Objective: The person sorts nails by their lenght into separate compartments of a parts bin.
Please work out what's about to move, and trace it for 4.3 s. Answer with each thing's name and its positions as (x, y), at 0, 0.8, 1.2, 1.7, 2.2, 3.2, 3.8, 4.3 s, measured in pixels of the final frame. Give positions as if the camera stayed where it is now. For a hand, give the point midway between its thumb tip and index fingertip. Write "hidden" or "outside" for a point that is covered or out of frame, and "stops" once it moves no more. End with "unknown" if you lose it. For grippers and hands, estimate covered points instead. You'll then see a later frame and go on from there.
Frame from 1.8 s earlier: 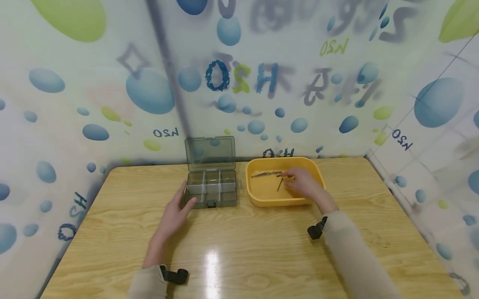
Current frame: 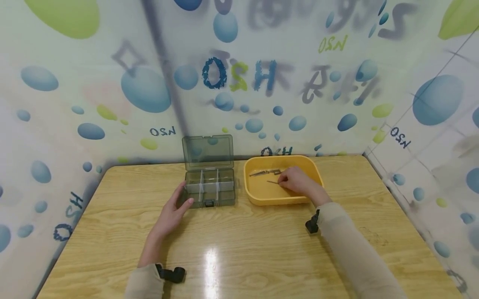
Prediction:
thin metal nail: (272, 182) (269, 177) (264, 177) (253, 178) (240, 180) (227, 182) hidden hidden
right hand: (275, 185) (271, 182) (265, 181) (256, 182) (244, 183) (228, 184) (238, 180) (251, 175)

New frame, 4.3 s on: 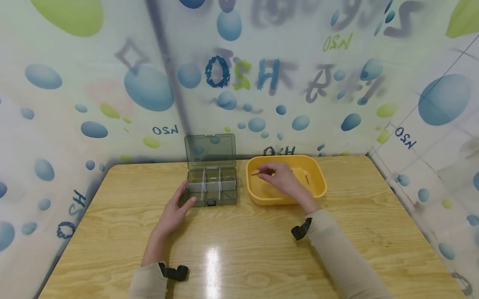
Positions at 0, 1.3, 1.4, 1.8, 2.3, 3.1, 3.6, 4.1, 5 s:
thin metal nail: (281, 172) (281, 172) (281, 172) (281, 173) (282, 175) (280, 176) (276, 173) (272, 174) (258, 173)
right hand: (253, 174) (277, 168) (279, 167) (283, 171) (282, 175) (279, 178) (277, 176) (273, 176) (258, 175)

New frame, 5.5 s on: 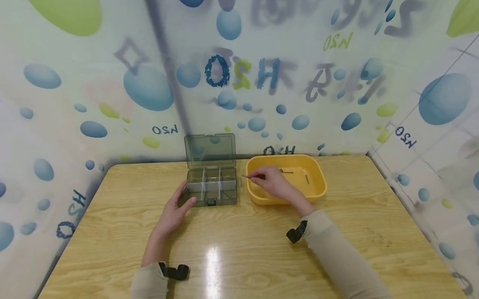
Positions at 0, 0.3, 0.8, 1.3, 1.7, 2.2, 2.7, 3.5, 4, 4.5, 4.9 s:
thin metal nail: (245, 176) (240, 178) (235, 180) (228, 180) hidden hidden hidden hidden hidden hidden hidden
right hand: (245, 179) (241, 180) (234, 182) (228, 181) (226, 181) (234, 180) (251, 176) (277, 170) (283, 169) (286, 172) (285, 175)

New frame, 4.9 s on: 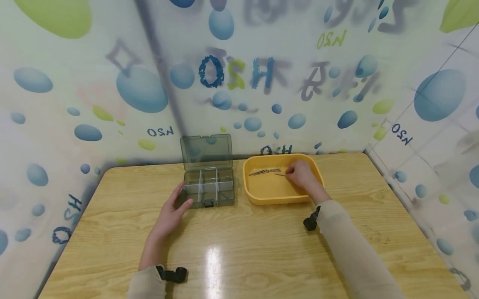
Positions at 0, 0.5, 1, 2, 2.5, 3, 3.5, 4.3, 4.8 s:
thin metal nail: (280, 174) (280, 175) (277, 175) (267, 174) (258, 175) (246, 178) (235, 181) (226, 181) hidden
right hand: (282, 175) (282, 177) (278, 178) (268, 176) (260, 177) (247, 180) (236, 183) (228, 183) (225, 185)

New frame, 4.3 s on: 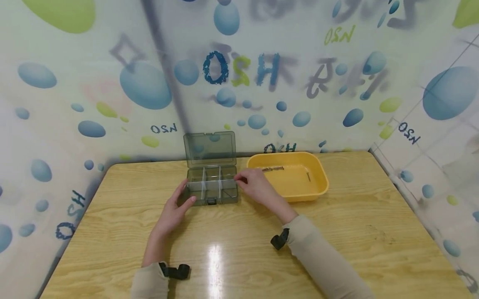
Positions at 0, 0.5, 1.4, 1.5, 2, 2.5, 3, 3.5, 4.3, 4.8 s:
right hand: (231, 181) (229, 183) (247, 176) (249, 176) (257, 172) (262, 169) (268, 172) (266, 172) (263, 177) (263, 178)

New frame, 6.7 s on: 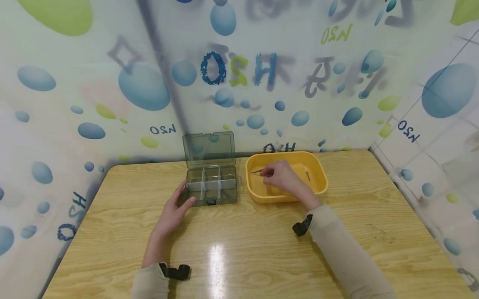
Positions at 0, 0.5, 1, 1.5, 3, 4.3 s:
thin metal nail: (256, 174) (247, 176) (240, 177) (234, 177) hidden hidden
right hand: (259, 178) (251, 180) (244, 182) (237, 182) (245, 173) (258, 171)

